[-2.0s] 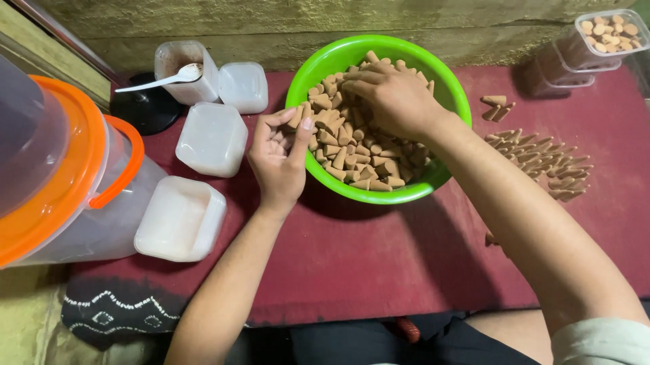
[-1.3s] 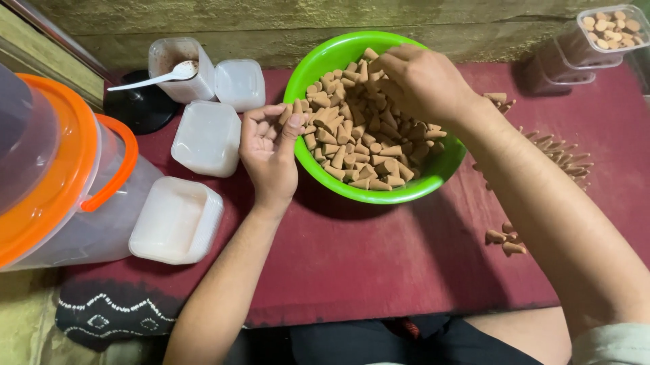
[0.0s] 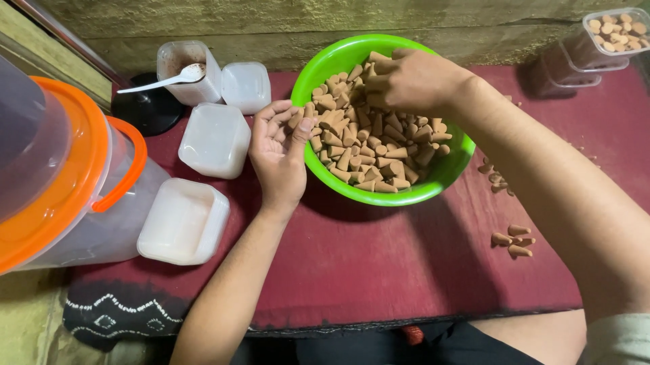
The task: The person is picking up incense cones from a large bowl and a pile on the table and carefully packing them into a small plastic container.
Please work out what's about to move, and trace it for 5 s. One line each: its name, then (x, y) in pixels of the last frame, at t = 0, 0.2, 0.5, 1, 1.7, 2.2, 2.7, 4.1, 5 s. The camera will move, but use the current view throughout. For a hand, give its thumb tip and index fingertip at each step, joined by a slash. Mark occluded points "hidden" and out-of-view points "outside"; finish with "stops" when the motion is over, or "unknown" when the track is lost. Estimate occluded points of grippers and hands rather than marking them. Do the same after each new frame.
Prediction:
tan incense cones (small bunch): (302, 116) (302, 115) (304, 115) (305, 116) (310, 118) (410, 166) (505, 212) (501, 228) (498, 224)
tan incense cone: hidden hidden hidden hidden hidden (545, 201) hidden (542, 223) (549, 223)
left hand: (308, 120)/(290, 107) (308, 121)/(290, 106) (312, 121)/(293, 105) (311, 121)/(294, 106) (318, 123)/(303, 106) (378, 171)/(386, 160) (539, 221)/(553, 220) (528, 226)/(543, 221) (523, 220)/(549, 212)
right hand: (402, 108)/(376, 105) (384, 95)/(375, 93) (394, 132)/(381, 128) (406, 128)/(388, 132) (403, 134)/(386, 113) (567, 217)/(557, 181) (549, 248)/(552, 239) (563, 237)/(586, 215) (585, 232)/(592, 214)

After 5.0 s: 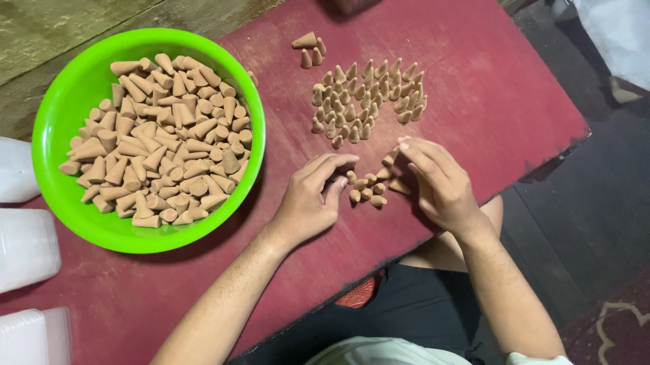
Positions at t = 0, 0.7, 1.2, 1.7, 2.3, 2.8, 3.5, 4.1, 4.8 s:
tan incense cone: (391, 157) (398, 161) (398, 165) stops
left hand: (346, 177)/(360, 160) (355, 176)/(360, 161) (347, 169)/(348, 148) (344, 170)/(344, 148) (328, 174)/(333, 160) (248, 156)/(252, 136) (134, 192)/(166, 143) (136, 185)/(175, 145) (171, 121)/(178, 110)
right hand: (407, 161)/(397, 145) (410, 163)/(407, 158) (397, 169)/(406, 150) (400, 197)/(397, 189) (391, 192)/(404, 173) (412, 188)/(426, 171) (413, 184)/(425, 167) (418, 186)/(422, 177) (421, 187)/(422, 182)

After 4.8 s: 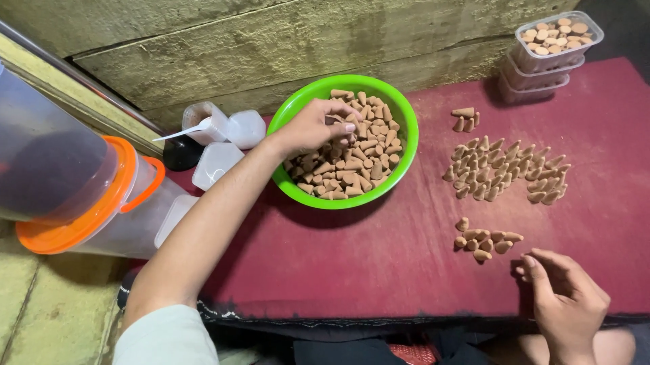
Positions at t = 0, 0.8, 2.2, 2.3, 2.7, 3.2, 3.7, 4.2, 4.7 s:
tan incense cone: (336, 120) (348, 121) (424, 269) (438, 285) (471, 278) (503, 254) (505, 253) (504, 252) (499, 247)
left hand: (356, 127)/(362, 122) (351, 98)/(359, 113) (418, 265)/(426, 259) (432, 282)/(441, 274) (423, 262)/(436, 250) (413, 258)/(424, 231) (445, 231)/(451, 226) (460, 227)/(472, 205) (454, 229)/(469, 200)
right hand: (529, 255)/(532, 251) (532, 254)/(538, 251) (467, 294)/(479, 284) (441, 300)/(452, 283) (484, 288)/(487, 282) (504, 258)/(504, 252) (505, 254)/(515, 246) (505, 256)/(519, 247) (501, 250)/(507, 244)

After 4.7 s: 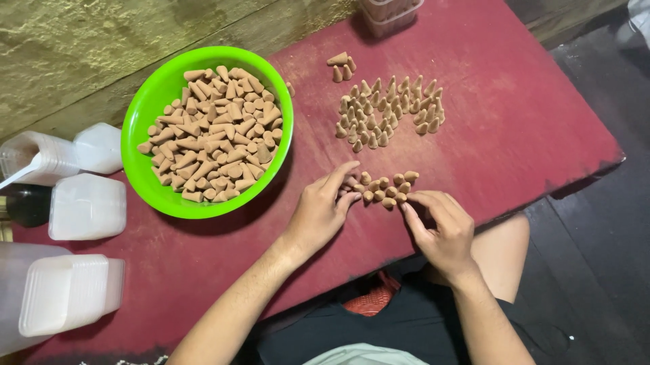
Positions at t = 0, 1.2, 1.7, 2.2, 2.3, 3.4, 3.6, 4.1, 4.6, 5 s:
tan incense cones (small bunch): hidden hidden (141, 117) hidden hidden (74, 166) (74, 166) (81, 161) (113, 143) (125, 144)
tan incense cone: hidden hidden hidden hidden hidden hidden hidden (122, 145) (129, 142) (104, 140)
left hand: (357, 194)/(360, 162) (197, 126)/(214, 96) (156, 111)/(154, 109) (72, 158)/(108, 165) (65, 161)/(105, 167) (62, 154)/(86, 152) (68, 153)/(90, 153) (76, 163)/(79, 145) (114, 146)/(108, 129) (131, 150)/(125, 136)
right hand: (402, 201)/(405, 195) (423, 199)/(433, 209) (425, 196)/(435, 209) (409, 206)/(421, 215) (378, 206)/(387, 214) (198, 125)/(183, 113) (178, 124)/(166, 113) (130, 156)/(106, 135) (130, 151)/(124, 131) (108, 150)/(98, 135)

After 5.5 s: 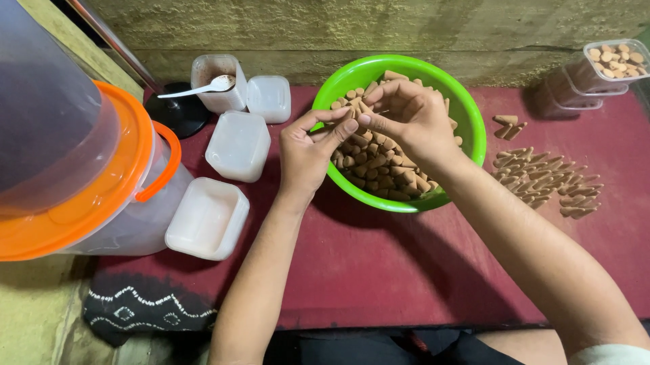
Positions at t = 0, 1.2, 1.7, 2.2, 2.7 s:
tan incense cones (small bunch): (347, 114) (338, 118) (331, 117) (323, 114) (342, 120)
tan incense cone: (364, 109) (355, 112) (350, 112) (339, 106) (355, 115)
left hand: (356, 121)/(344, 109) (353, 122)/(337, 103) (343, 123)/(328, 118) (337, 114)/(319, 110) (352, 129)/(332, 124)
right hand: (356, 122)/(366, 99) (354, 120)/(359, 106) (360, 108)/(357, 105) (367, 143)/(370, 139) (540, 173)/(552, 161)

